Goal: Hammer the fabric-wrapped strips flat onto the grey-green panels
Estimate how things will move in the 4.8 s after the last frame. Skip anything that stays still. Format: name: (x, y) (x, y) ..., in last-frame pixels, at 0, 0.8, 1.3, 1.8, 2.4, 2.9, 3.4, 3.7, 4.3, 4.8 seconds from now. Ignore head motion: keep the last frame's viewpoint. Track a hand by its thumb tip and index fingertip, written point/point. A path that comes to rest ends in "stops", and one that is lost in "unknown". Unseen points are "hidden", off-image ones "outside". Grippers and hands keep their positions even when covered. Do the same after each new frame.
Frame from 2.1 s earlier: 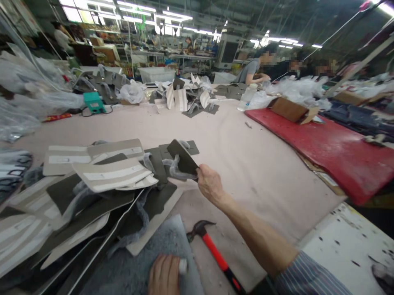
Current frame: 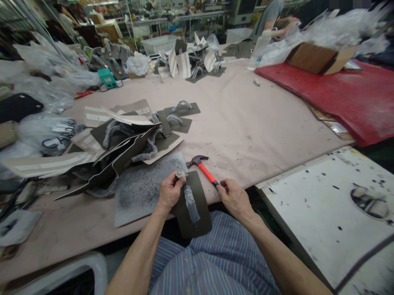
claw hammer with red and black handle: (213, 181) (207, 189) (214, 180) (210, 170) (218, 175) (220, 177) stops
cylindrical metal punch: (179, 175) (179, 178) (182, 179) (182, 180) (182, 180) (182, 180) (172, 174) (145, 168) (168, 172) (171, 174)
grey-green panel with wrapped handle: (192, 206) (193, 205) (193, 209) (193, 207) (193, 207) (193, 199) (190, 207) (181, 203) (186, 205) (187, 206)
left hand: (185, 179)/(186, 176) (185, 180)/(184, 175) (185, 183)/(186, 178) (185, 183)/(186, 181) (186, 183)/(187, 181) (186, 180)/(184, 177) (179, 177)/(177, 176) (156, 169)/(153, 167) (175, 174)/(174, 172) (177, 177)/(176, 175)
right hand: (219, 187)/(221, 186) (205, 193)/(206, 190) (210, 178)/(212, 182) (215, 182)/(222, 186) (220, 180)/(223, 186) (184, 209)/(186, 200) (196, 214)/(181, 206) (193, 196)/(191, 194) (183, 204)/(188, 193) (204, 188)/(209, 179)

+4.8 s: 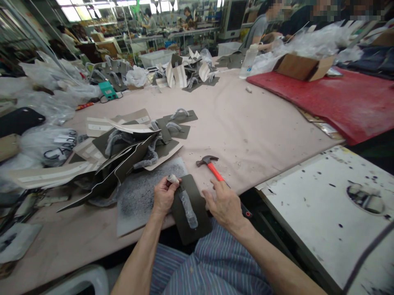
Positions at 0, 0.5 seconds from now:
right hand: (205, 191)/(210, 182) (221, 186)/(221, 184)

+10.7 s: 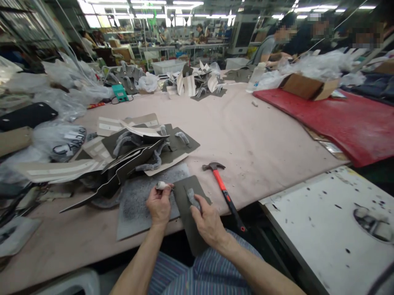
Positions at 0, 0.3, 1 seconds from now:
cylindrical metal punch: (163, 186) (178, 180) (181, 181)
left hand: (170, 185)/(168, 186) (184, 182)/(182, 181) (188, 183)/(186, 182)
right hand: (194, 205)/(194, 195) (191, 211)/(192, 200) (223, 197)/(225, 189)

